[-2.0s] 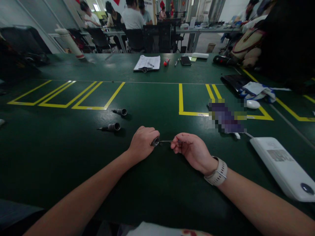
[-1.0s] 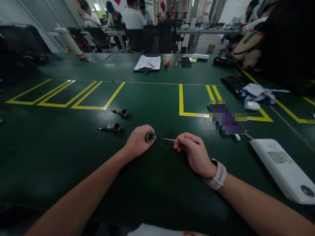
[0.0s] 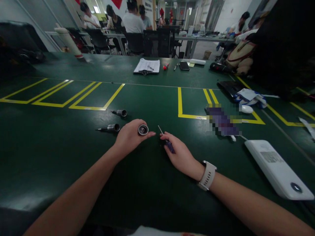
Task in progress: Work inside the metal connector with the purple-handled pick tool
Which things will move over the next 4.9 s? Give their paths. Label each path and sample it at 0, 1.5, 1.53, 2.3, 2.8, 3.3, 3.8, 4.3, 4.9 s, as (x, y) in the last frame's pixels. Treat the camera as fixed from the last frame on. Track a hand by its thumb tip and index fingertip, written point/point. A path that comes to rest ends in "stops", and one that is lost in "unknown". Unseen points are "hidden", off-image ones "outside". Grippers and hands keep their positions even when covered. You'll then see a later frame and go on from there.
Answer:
metal connector: (143, 130) (161, 129) (161, 130) (171, 142) (173, 148) (173, 149) (169, 143) (169, 141) (169, 139)
purple-handled pick tool: (167, 141) (199, 156) (199, 156) (203, 181) (196, 180) (195, 181) (203, 155) (200, 159) (200, 177)
tiny metal ring: hidden (177, 164) (177, 164) (174, 146) hidden hidden hidden hidden hidden
tiny metal ring: hidden (174, 166) (174, 166) (174, 166) (174, 166) (174, 166) (174, 166) (174, 166) (178, 149)
left hand: (155, 133)/(146, 129) (161, 134)/(164, 123) (161, 134)/(164, 123) (173, 145)/(175, 134) (175, 150)/(179, 144) (174, 149)/(179, 146) (174, 143)/(175, 138) (173, 142)/(173, 134) (173, 141)/(169, 134)
right hand: (166, 147)/(159, 140) (191, 153)/(192, 163) (191, 154)/(192, 164) (193, 179)/(190, 177) (186, 177)/(183, 175) (186, 179)/(183, 177) (199, 153)/(197, 160) (192, 156)/(192, 166) (191, 173)/(187, 173)

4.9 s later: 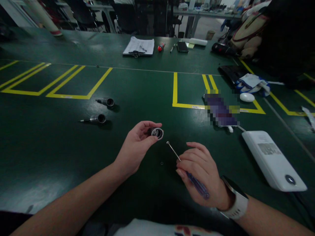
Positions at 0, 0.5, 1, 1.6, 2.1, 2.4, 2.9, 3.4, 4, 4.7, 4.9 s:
metal connector: (157, 133) (164, 141) (163, 144) (158, 135) (158, 134) (159, 136) (166, 145) (164, 147) (150, 126) (151, 116) (150, 120)
purple-handled pick tool: (190, 176) (189, 176) (187, 178) (190, 157) (185, 174) (197, 180) (192, 178) (191, 183) (191, 161) (169, 124) (172, 128)
tiny metal ring: (162, 163) (162, 163) (162, 163) (162, 163) (165, 152) (167, 146) hidden hidden hidden hidden hidden
left hand: (161, 135)/(158, 127) (167, 144)/(169, 134) (166, 144)/(169, 138) (160, 136)/(160, 128) (161, 136)/(160, 128) (162, 138)/(161, 129) (166, 146)/(168, 139) (163, 146)/(168, 144) (155, 134)/(157, 119) (160, 119)/(155, 115) (159, 119)/(153, 121)
right hand: (180, 170)/(176, 171) (179, 171)/(175, 170) (177, 173)/(173, 173) (181, 154)/(181, 164) (177, 173)/(175, 176) (186, 177)/(181, 177) (181, 175)/(176, 174) (179, 177)/(174, 177) (183, 162)/(177, 159) (170, 124)/(164, 126) (169, 125)/(164, 125)

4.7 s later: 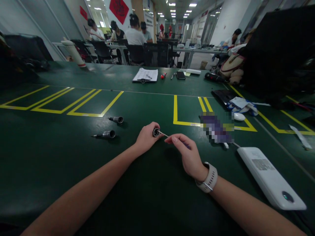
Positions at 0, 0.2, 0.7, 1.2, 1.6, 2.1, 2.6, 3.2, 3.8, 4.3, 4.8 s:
metal connector: (156, 132) (155, 135) (158, 139) stops
purple-handled pick tool: (172, 139) (174, 143) (175, 145) (173, 141) (174, 143) (175, 145) (173, 141) (173, 144) (174, 146) (172, 143) (173, 144)
left hand: (164, 135)/(160, 131) (163, 135)/(157, 137) (159, 137)/(158, 140) (159, 138)/(159, 139) (158, 139)/(159, 141) (159, 138)/(159, 141) (161, 139)/(160, 141) (159, 140)/(159, 142) (158, 139)/(159, 141) (161, 138)/(158, 141) (160, 139)/(160, 141)
right hand: (173, 139)/(167, 141) (172, 140)/(168, 140) (171, 144)/(166, 145) (175, 140)/(171, 143) (173, 142)/(169, 145) (172, 143)/(167, 146) (175, 140)/(172, 143) (174, 143)/(168, 146) (172, 145)/(167, 149) (174, 142)/(169, 145) (174, 143)/(168, 146)

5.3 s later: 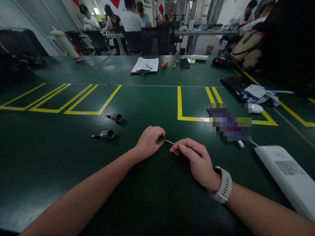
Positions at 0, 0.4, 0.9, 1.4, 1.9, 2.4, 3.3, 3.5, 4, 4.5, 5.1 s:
metal connector: (160, 139) (160, 139) (161, 141) (157, 135) (156, 134) (156, 135) (157, 137) stops
purple-handled pick tool: (179, 146) (178, 142) (179, 142) (179, 142) (180, 144) (181, 143) (184, 141) (180, 148) (175, 150) (177, 149) (179, 148)
right hand: (179, 145)/(172, 150) (182, 140)/(178, 144) (181, 140)/(178, 143) (182, 139)/(180, 144) (180, 140)/(179, 146) (181, 140)/(179, 146) (187, 139)/(183, 144) (177, 147)/(172, 152) (168, 151)/(163, 151) (171, 150)/(167, 153) (173, 148)/(168, 151)

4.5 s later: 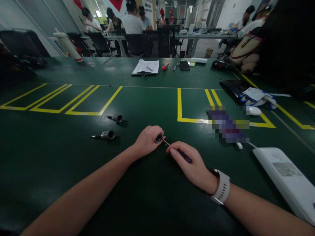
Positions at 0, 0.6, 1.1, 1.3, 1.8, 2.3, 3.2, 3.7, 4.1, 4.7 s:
purple-handled pick tool: (178, 150) (179, 149) (177, 143) (178, 148) (177, 143) (178, 146) (178, 143) (178, 143) (183, 144) (184, 144)
right hand: (172, 151)/(167, 154) (173, 149)/(168, 152) (178, 142)/(172, 145) (174, 147)/(168, 150) (178, 142)/(172, 146) (175, 145)/(170, 149) (179, 141)/(174, 145) (179, 141)/(176, 145) (184, 141)/(182, 147) (183, 142)/(181, 148)

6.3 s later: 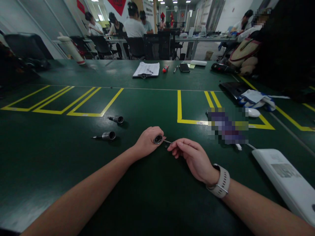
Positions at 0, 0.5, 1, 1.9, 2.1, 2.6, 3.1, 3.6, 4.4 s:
metal connector: (157, 139) (157, 138) (160, 140) (159, 140) (160, 140) (162, 142) (160, 142) (155, 132) (149, 125)
purple-handled pick tool: (177, 145) (177, 147) (179, 150) (179, 145) (180, 144) (179, 143) (179, 144) (180, 142) (169, 174)
left hand: (165, 138)/(161, 141) (164, 136)/(160, 140) (164, 136)/(161, 140) (166, 137)/(163, 142) (164, 137)/(163, 141) (163, 140)/(164, 143) (162, 138)/(161, 142) (159, 133)/(157, 132) (157, 124)/(152, 123)
right hand: (177, 143)/(171, 148) (176, 146)/(170, 149) (176, 147)/(170, 151) (181, 143)/(177, 148) (181, 143)/(177, 148) (181, 141)/(179, 144) (180, 142)/(177, 147) (175, 145)/(171, 141) (175, 188)/(165, 183)

